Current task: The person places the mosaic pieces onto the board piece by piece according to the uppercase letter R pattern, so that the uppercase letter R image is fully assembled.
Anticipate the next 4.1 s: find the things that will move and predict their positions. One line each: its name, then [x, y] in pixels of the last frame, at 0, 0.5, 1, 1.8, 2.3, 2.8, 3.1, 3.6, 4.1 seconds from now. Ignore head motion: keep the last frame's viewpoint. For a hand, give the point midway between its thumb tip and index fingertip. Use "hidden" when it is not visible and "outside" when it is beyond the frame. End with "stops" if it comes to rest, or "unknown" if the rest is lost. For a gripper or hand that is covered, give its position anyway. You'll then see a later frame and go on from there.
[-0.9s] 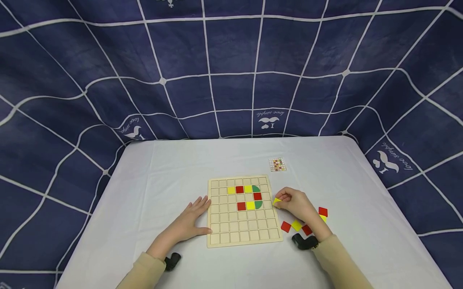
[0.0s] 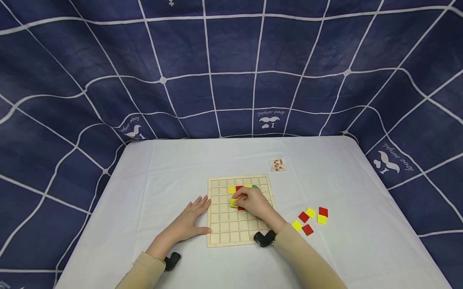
red square tile: [323, 212] [323, 212] [323, 212] [323, 212] [323, 212] [325, 210] [325, 210] [303, 196] [255, 194]
right hand: [230, 204] [228, 207] [229, 207] [293, 197] [320, 208] [321, 214] [321, 214] [298, 200] [251, 195]

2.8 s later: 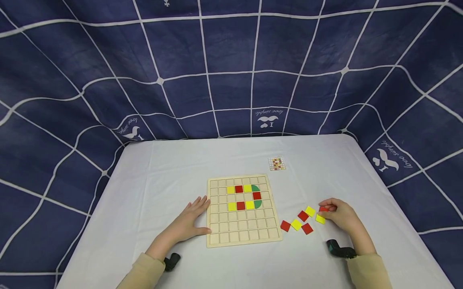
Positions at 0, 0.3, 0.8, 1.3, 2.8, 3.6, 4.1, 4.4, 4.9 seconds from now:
red square tile: [324, 209] [324, 209] [302, 195] [254, 193] [230, 198] stops
right hand: [321, 213] [320, 213] [297, 199] [250, 194] [228, 200] [269, 193] [301, 200] [306, 205] [298, 215]

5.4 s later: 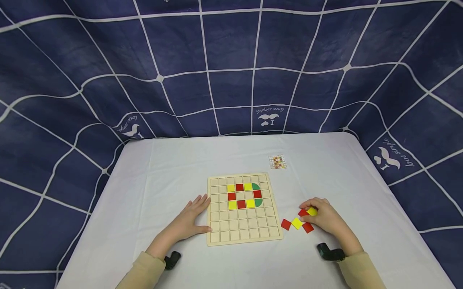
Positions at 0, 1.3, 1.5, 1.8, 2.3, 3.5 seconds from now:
red square tile: [303, 213] [268, 195] [252, 202] [239, 211] [232, 214] [233, 214]
right hand: [299, 217] [266, 199] [251, 204] [237, 214] [230, 217] [230, 218]

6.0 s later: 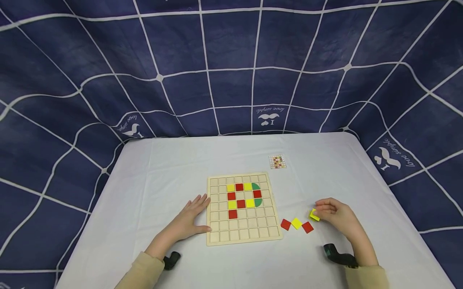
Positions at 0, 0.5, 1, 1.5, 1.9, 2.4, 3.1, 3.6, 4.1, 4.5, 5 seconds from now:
yellow square tile: [315, 214] [270, 214] [242, 220] [233, 225] stops
red square tile: [286, 224] [286, 224] [286, 224] [286, 224] [286, 224] [286, 224] [286, 224] [286, 224] [286, 224] [285, 222] [262, 216]
right hand: [314, 213] [268, 213] [240, 221] [229, 227] [231, 227] [239, 222] [282, 213] [282, 226] [283, 229] [282, 227] [259, 222]

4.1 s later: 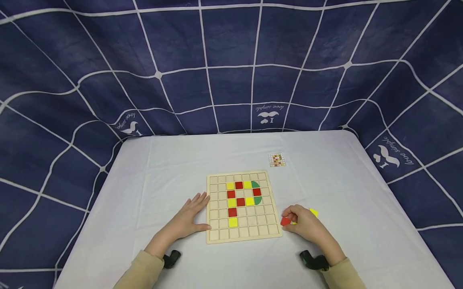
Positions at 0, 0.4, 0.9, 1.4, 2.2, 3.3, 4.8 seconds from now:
red square tile: [286, 222] [284, 219] [261, 214] [235, 231] stops
right hand: [283, 227] [282, 225] [259, 220] [231, 235] [232, 235] [283, 211] [310, 216]

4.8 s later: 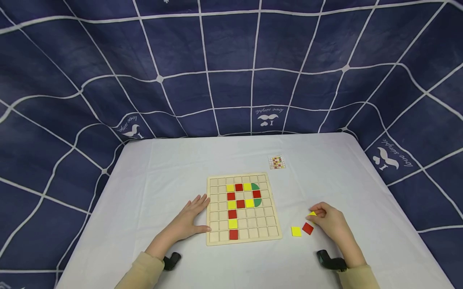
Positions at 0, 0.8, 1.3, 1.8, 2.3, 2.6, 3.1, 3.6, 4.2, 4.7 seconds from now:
yellow square tile: [313, 214] [266, 201] [243, 210] [241, 214] stops
red square tile: [308, 229] [308, 229] [308, 229] [308, 229] [308, 229] [308, 229] [308, 229] [307, 226] [304, 216] [266, 212]
right hand: [310, 218] [265, 205] [242, 213] [238, 216] [239, 218] [247, 217] [297, 215] [304, 230] [300, 222] [265, 216]

